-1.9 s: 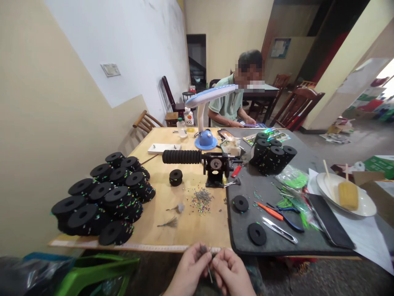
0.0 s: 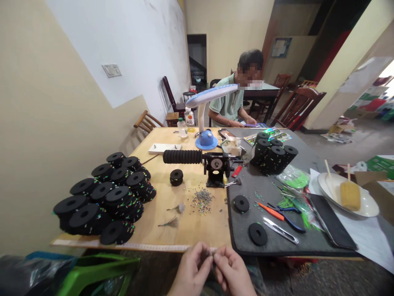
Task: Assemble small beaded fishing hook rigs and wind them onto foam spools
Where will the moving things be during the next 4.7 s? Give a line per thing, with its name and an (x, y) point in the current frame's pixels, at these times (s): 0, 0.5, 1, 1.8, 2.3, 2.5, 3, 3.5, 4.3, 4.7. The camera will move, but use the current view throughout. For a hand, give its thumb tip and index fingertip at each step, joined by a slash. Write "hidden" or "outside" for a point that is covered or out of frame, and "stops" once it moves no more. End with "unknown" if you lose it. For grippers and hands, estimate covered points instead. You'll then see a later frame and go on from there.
white-stemmed bundle of wire loops with tiny beads: (208, 260) (210, 263) (210, 265) (205, 260) (201, 250) (190, 254) (198, 263) (200, 256) (207, 257) (210, 262)
left hand: (213, 256)/(210, 262) (219, 261)/(212, 264) (220, 267)/(214, 265) (215, 250)/(214, 255) (207, 236)/(206, 239) (204, 242)/(202, 245) (217, 247)/(212, 254) (216, 250)/(212, 258) (214, 247)/(205, 246) (219, 251)/(209, 251)
right hand: (216, 252)/(216, 262) (220, 249)/(219, 258) (222, 250)/(221, 258) (213, 254)/(217, 263) (216, 257)/(223, 265) (220, 253)/(225, 263) (217, 263)/(222, 273) (221, 251)/(215, 237) (222, 245)/(222, 254) (217, 246)/(218, 255)

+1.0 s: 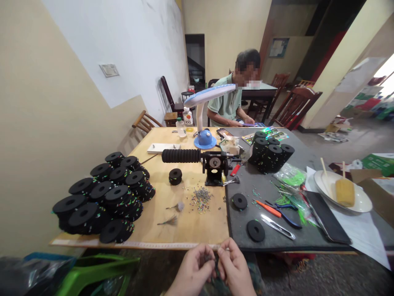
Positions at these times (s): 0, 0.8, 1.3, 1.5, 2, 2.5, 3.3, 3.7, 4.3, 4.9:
white-stemmed bundle of wire loops with tiny beads: (209, 261) (204, 256) (200, 247) (189, 251) (197, 259) (199, 252) (206, 253) (209, 258) (209, 255) (208, 252)
left hand: (219, 262)/(213, 261) (214, 246)/(213, 251) (206, 233)/(205, 236) (203, 239)/(201, 242) (216, 243)/(211, 251) (215, 246)/(211, 254) (212, 244)/(204, 242) (217, 247)/(208, 248) (220, 250)/(209, 251) (216, 243)/(211, 247)
right hand: (221, 245)/(220, 255) (211, 250)/(216, 259) (215, 253)/(222, 261) (218, 249)/(224, 259) (216, 259)/(220, 268) (219, 247)/(214, 234) (221, 242)/(221, 251) (216, 243)/(216, 252) (215, 243)/(216, 251) (220, 244)/(220, 255)

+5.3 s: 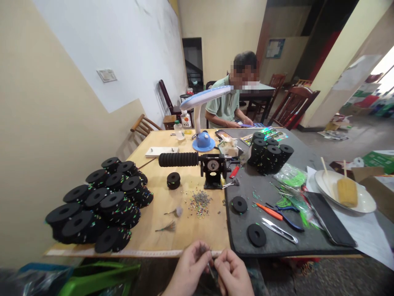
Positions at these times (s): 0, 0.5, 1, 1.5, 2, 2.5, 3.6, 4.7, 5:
white-stemmed bundle of wire loops with tiny beads: (207, 261) (205, 258) (205, 258) (205, 259) hidden hidden hidden (183, 221) (183, 221)
left hand: (214, 250)/(209, 255) (215, 250)/(209, 255) (216, 251)/(209, 256) (216, 251)/(209, 256) (214, 256)/(212, 261) (218, 257)/(211, 259) (214, 254)/(213, 258) (218, 241)/(218, 240) (218, 226)/(215, 232)
right hand: (216, 256)/(218, 270) (215, 255)/(217, 268) (215, 255)/(217, 268) (216, 254)/(218, 268) (216, 252)/(213, 259) (221, 246)/(221, 256) (214, 252)/(215, 260) (220, 237)/(223, 248) (216, 230)/(222, 239)

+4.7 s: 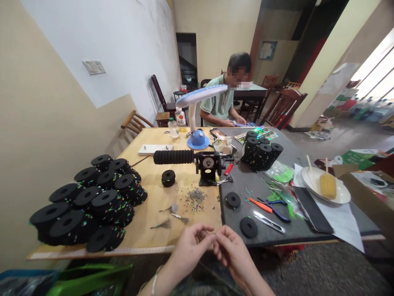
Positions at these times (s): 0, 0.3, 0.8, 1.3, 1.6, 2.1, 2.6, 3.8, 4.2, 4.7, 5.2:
left hand: (214, 234)/(214, 233) (214, 220)/(211, 225) (208, 211)/(206, 217) (210, 217)/(208, 223) (209, 206)/(208, 212) (213, 209)/(218, 211) (215, 218)/(211, 217) (201, 221)/(201, 221) stops
right hand: (216, 230)/(218, 239) (212, 223)/(217, 232) (214, 218)/(215, 222) (209, 220)/(210, 223) (219, 220)/(224, 227) (226, 221)/(227, 229) (219, 226)/(219, 236) (203, 232)/(202, 240) stops

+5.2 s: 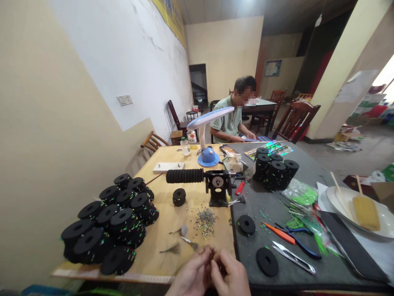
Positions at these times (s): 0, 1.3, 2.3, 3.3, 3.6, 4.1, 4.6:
left hand: (209, 249)/(210, 250) (211, 249)/(210, 249) (213, 253)/(213, 251) (212, 251)/(212, 250) (213, 251)/(212, 250) (215, 254)/(214, 253) (216, 256)/(215, 257)
right hand: (214, 261)/(213, 271) (213, 259)/(214, 268) (215, 255)/(215, 266) (217, 254)/(216, 262) stops

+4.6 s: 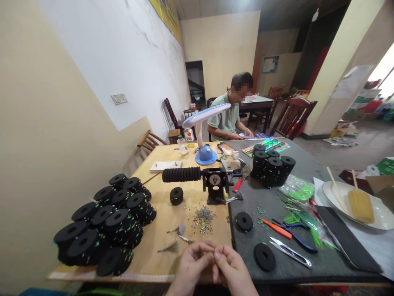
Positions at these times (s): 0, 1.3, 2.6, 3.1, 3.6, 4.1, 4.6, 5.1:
left hand: (213, 253)/(212, 254) (183, 243)/(182, 240) (205, 225)/(201, 233) (192, 220)/(188, 229) (190, 221)/(186, 228) (190, 237)/(192, 244) (191, 246)/(193, 255) (187, 241)/(194, 246)
right hand: (215, 251)/(215, 261) (216, 257)/(215, 266) (210, 258)/(203, 250) (215, 255)/(218, 273) (229, 254)/(227, 260) (225, 254)/(220, 253) (194, 261)/(201, 270) (223, 250)/(227, 259)

